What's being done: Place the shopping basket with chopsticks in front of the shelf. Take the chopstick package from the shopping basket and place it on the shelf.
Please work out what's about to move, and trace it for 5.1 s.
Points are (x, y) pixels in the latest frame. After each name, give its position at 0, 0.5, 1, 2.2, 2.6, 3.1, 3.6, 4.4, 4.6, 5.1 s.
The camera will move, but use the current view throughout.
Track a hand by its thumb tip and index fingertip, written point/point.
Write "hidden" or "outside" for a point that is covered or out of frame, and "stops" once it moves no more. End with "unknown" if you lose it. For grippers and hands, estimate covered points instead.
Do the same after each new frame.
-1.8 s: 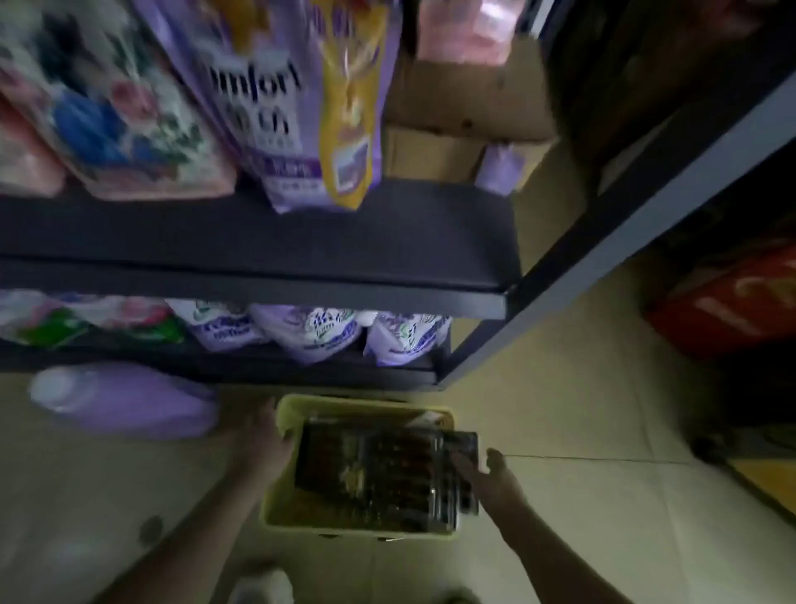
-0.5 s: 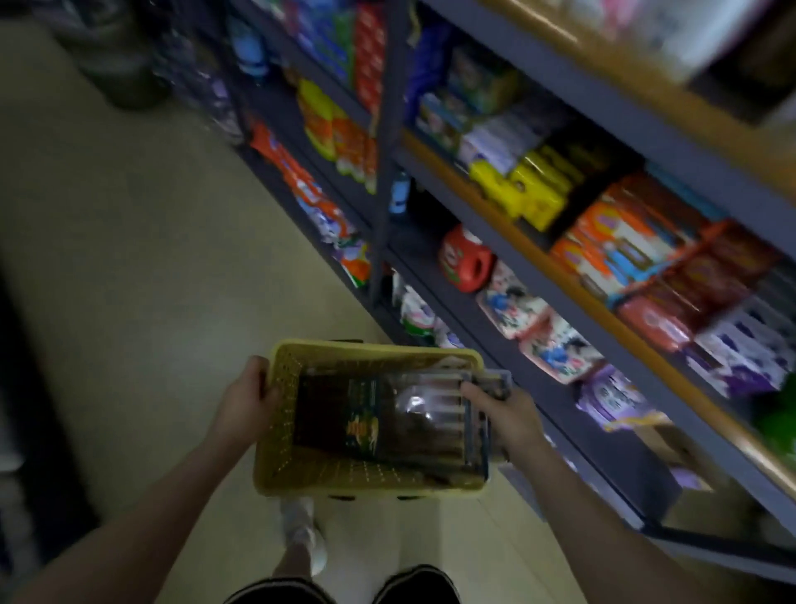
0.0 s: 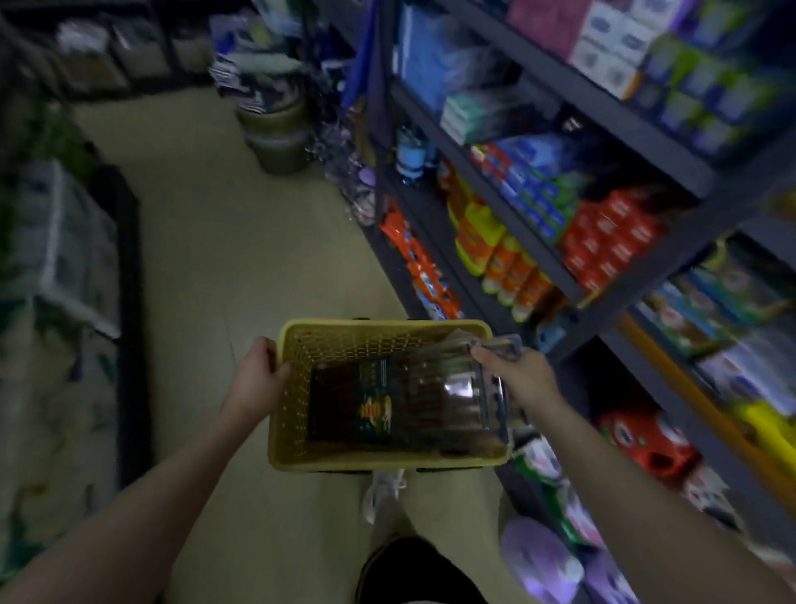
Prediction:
yellow plastic shopping basket: (389, 396) (251, 67) outside outside outside outside outside stops
pack of brown chopsticks: (404, 399) (292, 156) (230, 49) outside (271, 10) (278, 19) (279, 20) outside outside outside
pack of brown chopsticks: hidden hidden hidden hidden hidden hidden hidden hidden (279, 7) (285, 37)
left hand: (288, 362)/(281, 357) (210, 156)/(204, 154) (171, 46)/(168, 45) outside (261, 5)/(267, 9) (260, 13)/(265, 15) outside/(261, 5) outside outside outside
right hand: (472, 348)/(480, 365) (338, 128)/(346, 139) (269, 35)/(281, 52) outside/(274, 9) (294, 14)/(294, 23) (303, 27)/(305, 37) (293, 19)/(306, 28) outside (285, 3)/(284, 9) (274, 41)/(300, 36)

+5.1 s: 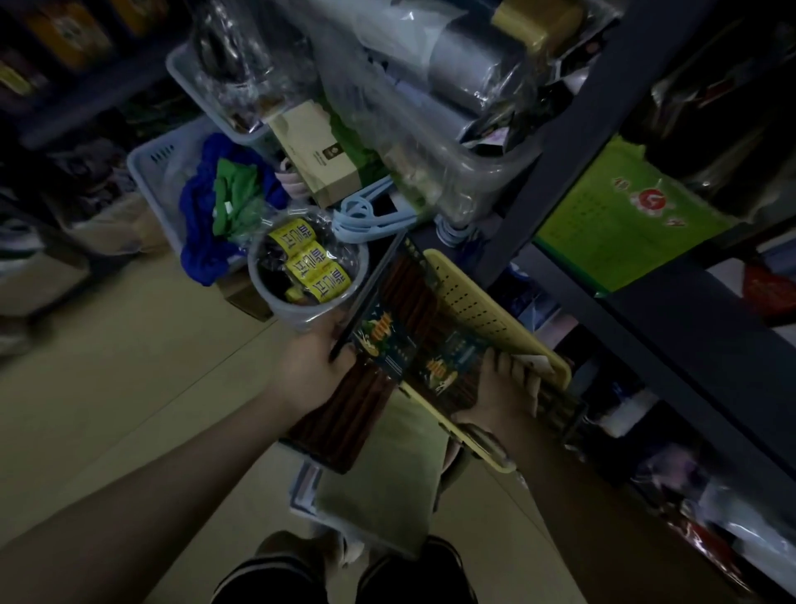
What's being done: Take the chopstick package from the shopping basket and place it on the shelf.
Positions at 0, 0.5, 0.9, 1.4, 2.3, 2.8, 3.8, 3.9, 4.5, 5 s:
pack of brown chopsticks: (369, 352) (368, 357) (374, 358) (363, 370) (381, 419) hidden hidden hidden hidden hidden
pack of brown chopsticks: (460, 367) (476, 383) (461, 363) (456, 365) (535, 408) outside hidden hidden hidden hidden
left hand: (351, 338)/(345, 304) (340, 348)/(343, 318) (341, 346)/(350, 332) (337, 353)/(349, 334) (366, 390)/(355, 382) outside unknown
right hand: (451, 418)/(492, 345) (532, 388)/(531, 397) (501, 356)/(514, 366) (463, 376)/(516, 346) (590, 485)/(615, 521) unknown

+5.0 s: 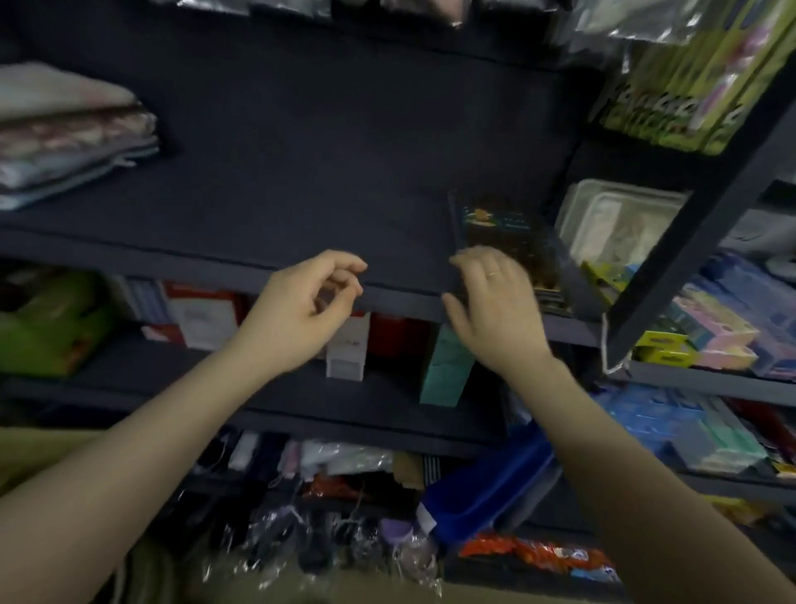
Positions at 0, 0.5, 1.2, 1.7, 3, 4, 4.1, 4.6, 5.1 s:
pack of brown chopsticks: (65, 483) (65, 483) (101, 507) (34, 494) outside (86, 401) (112, 404) (185, 260) (455, 212)
spoon pack with yellow and blue card: hidden hidden hidden hidden (21, 528) (117, 212) (156, 189) (168, 198) (183, 208)
left hand: (353, 286)/(372, 265) outside outside outside outside outside outside (28, 287)/(9, 261) (376, 194)/(370, 173)
right hand: (443, 297)/(454, 264) (125, 488)/(133, 493) (91, 465)/(129, 460) (6, 454)/outside (23, 546)/(34, 533) (141, 247)/(169, 200) (173, 223)/(207, 189) (227, 218)/(224, 224) (475, 240)/(469, 237)

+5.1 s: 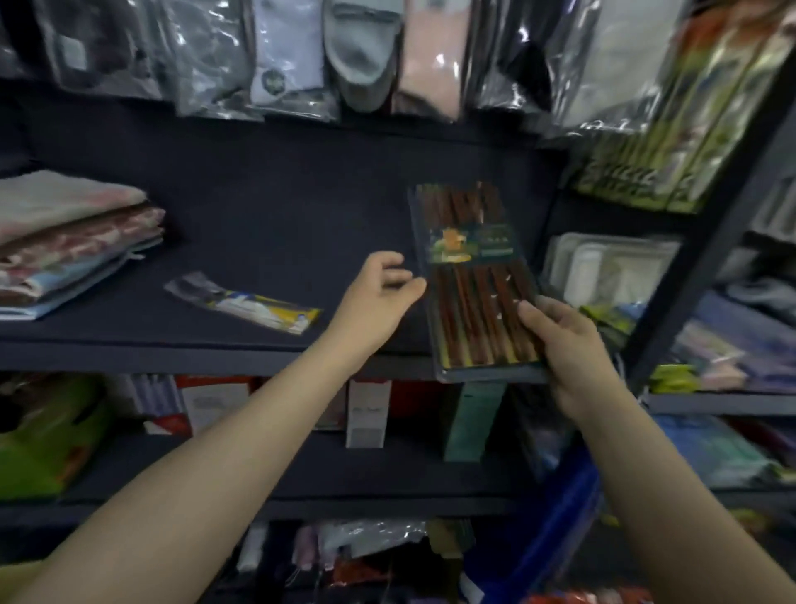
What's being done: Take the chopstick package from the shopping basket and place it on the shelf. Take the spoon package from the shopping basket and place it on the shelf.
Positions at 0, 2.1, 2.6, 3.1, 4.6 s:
bunch of packaged spoons: hidden hidden hidden outside (170, 474)
left hand: (423, 273)/(410, 254) outside unknown
right hand: (514, 305)/(504, 302) outside outside outside (138, 519)/(117, 524)

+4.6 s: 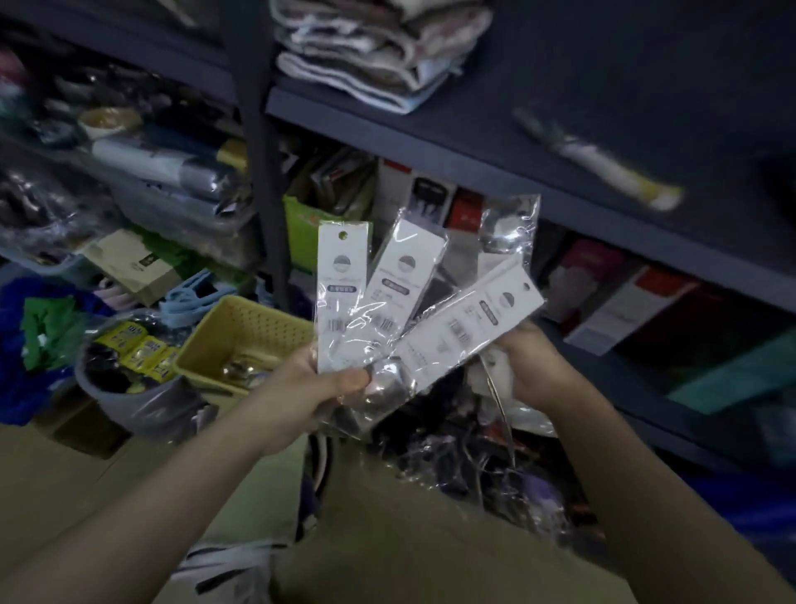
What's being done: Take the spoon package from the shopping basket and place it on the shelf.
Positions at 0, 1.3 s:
bunch of white-carded spoon packs: (392, 318) (549, 80)
bunch of packaged spoons: (507, 305) (599, 98)
left hand: (377, 400)/(376, 359) (569, 101)/(539, 102)
right hand: (465, 330)/(462, 328) (596, 182)/(600, 114)

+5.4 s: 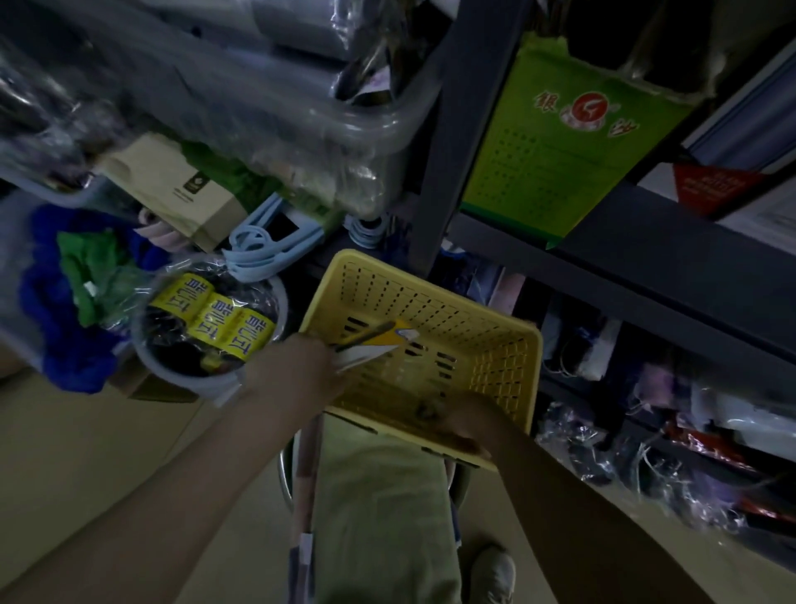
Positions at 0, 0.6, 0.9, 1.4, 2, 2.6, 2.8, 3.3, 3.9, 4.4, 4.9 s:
spoon pack with yellow and blue card: (367, 345) (526, 344) hidden hidden hidden hidden hidden hidden hidden hidden hidden
bunch of packaged spoons: (435, 411) outside hidden hidden hidden hidden hidden hidden hidden hidden hidden
left hand: (347, 370)/(318, 361) (477, 389)/(475, 397) unknown
right hand: (427, 417)/(434, 420) (618, 430)/(651, 426) unknown

